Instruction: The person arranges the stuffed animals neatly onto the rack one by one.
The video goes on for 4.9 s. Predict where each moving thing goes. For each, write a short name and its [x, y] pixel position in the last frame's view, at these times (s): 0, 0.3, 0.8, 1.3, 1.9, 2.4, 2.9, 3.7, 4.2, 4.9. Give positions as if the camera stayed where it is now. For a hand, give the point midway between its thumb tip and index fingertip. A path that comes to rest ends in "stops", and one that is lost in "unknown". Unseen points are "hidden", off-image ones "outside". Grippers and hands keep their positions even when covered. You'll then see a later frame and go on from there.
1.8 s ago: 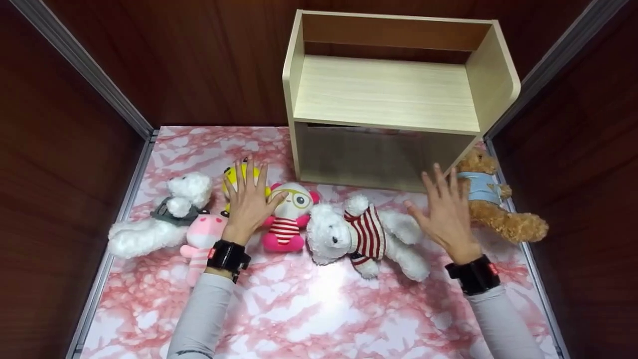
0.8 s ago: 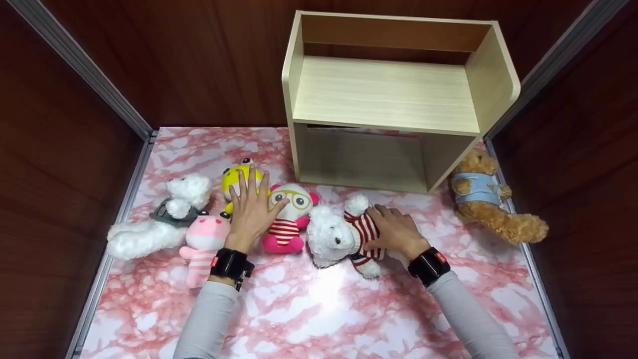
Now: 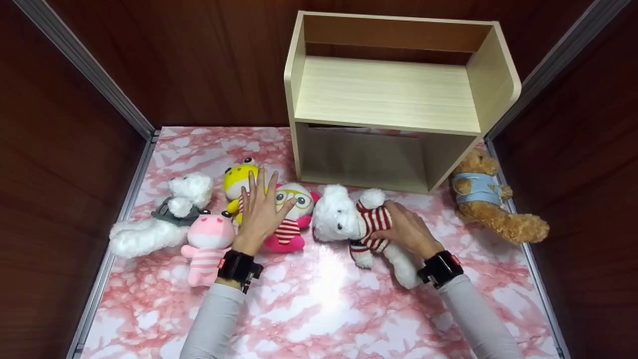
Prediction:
white teddy bear in red striped sweater: [367, 225] [370, 213] [363, 205] [363, 202] [358, 201] [362, 200] [381, 186] [405, 160] stops
left hand: [291, 183] [297, 185] [329, 197] [344, 206] [349, 203] [348, 198] [352, 198] [349, 206] stops
right hand: [380, 218] [387, 205] [382, 201] [379, 202] [373, 204] [370, 207] [389, 190] [420, 154] stops

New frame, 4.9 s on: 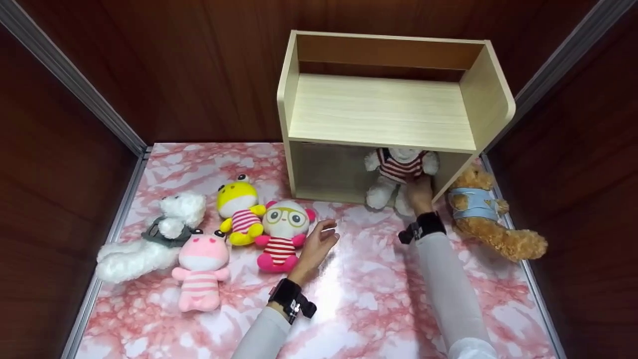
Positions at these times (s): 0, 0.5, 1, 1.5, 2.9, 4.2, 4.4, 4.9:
white teddy bear in red striped sweater: [400, 174] [426, 177] stops
brown teddy bear in blue shirt: [480, 211] [480, 211] [480, 211] [479, 208] [505, 203] [448, 203] [429, 205] [395, 205]
left hand: [342, 225] [343, 225] [340, 225] [338, 224] [347, 214] [362, 208] [367, 207] [370, 210]
right hand: [417, 168] [427, 183] [474, 196] [485, 205] [506, 206] [461, 201] [444, 197] [415, 203]

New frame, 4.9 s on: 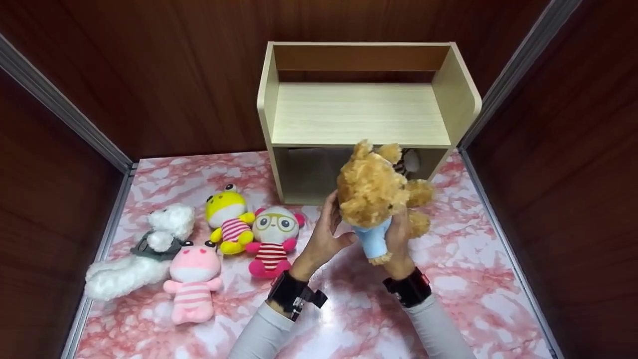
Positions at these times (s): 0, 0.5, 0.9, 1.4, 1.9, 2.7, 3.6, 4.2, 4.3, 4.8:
brown teddy bear in blue shirt: [378, 201] [358, 200] [352, 203] [344, 213] [335, 228] [332, 210] [337, 184] [339, 172] stops
left hand: [353, 207] [357, 210] [342, 209] [336, 210] [329, 215] [314, 191] [310, 209] [313, 212] [313, 212] [333, 211]
right hand: [397, 198] [364, 215] [357, 222] [369, 207] [352, 226] [346, 212] [353, 180] [354, 163] [355, 163] [360, 166]

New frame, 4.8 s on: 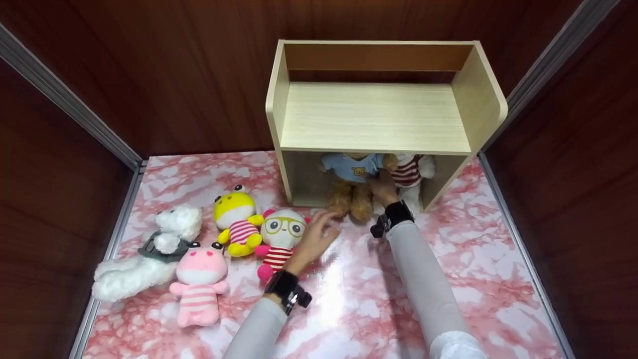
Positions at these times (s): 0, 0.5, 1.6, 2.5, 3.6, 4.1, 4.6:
white teddy bear in green shirt: [157, 251] [157, 251] [157, 251] [157, 251] [153, 252] [149, 252] [144, 235]
left hand: [343, 217] [350, 207] [342, 211] [259, 213] [184, 219] [180, 222] [164, 217]
right hand: [372, 169] [377, 176] [371, 200] [391, 206] [408, 214] stops

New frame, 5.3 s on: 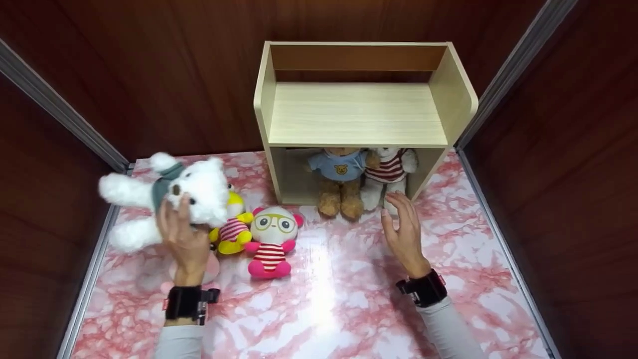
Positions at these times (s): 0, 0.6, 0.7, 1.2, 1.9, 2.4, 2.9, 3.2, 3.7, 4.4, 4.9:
white teddy bear in green shirt: [171, 199] [246, 201] [258, 201] [291, 206] [311, 214] [315, 227] [316, 224] [302, 213] [289, 210] [311, 179] [309, 179]
left hand: [195, 202] [269, 217] [281, 218] [321, 231] [313, 220] [311, 220] [311, 226] [296, 216] [286, 215] [307, 183] [302, 186]
right hand: [390, 200] [364, 204] [357, 204] [343, 202] [362, 197] [355, 202] [344, 186] [355, 178] [336, 198] stops

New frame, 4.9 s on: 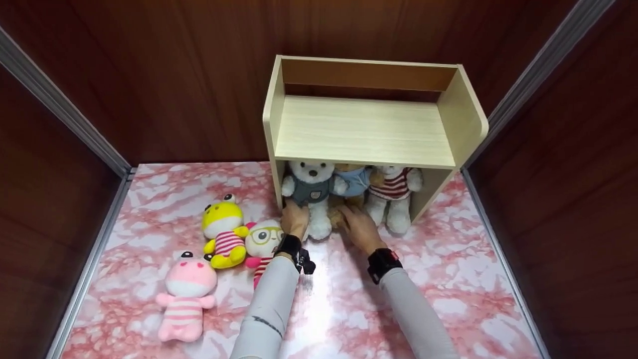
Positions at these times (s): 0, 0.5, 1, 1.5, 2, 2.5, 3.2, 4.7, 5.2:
pink panda plush with glasses: [263, 250] [263, 250] [263, 250] [263, 250] [263, 250] [263, 250] [263, 250] [279, 259] [308, 260]
yellow frog plush in striped shirt: [224, 232] [224, 232] [224, 232] [224, 232] [224, 232] [224, 232] [224, 232] [234, 235] [241, 235]
left hand: [305, 199] [309, 203] [328, 203] [321, 197] [321, 200] [321, 215] [261, 227] [278, 239] [308, 237]
right hand: [342, 210] [342, 211] [343, 210] [342, 210] [340, 213] [340, 213] [345, 213] [334, 229] [341, 226]

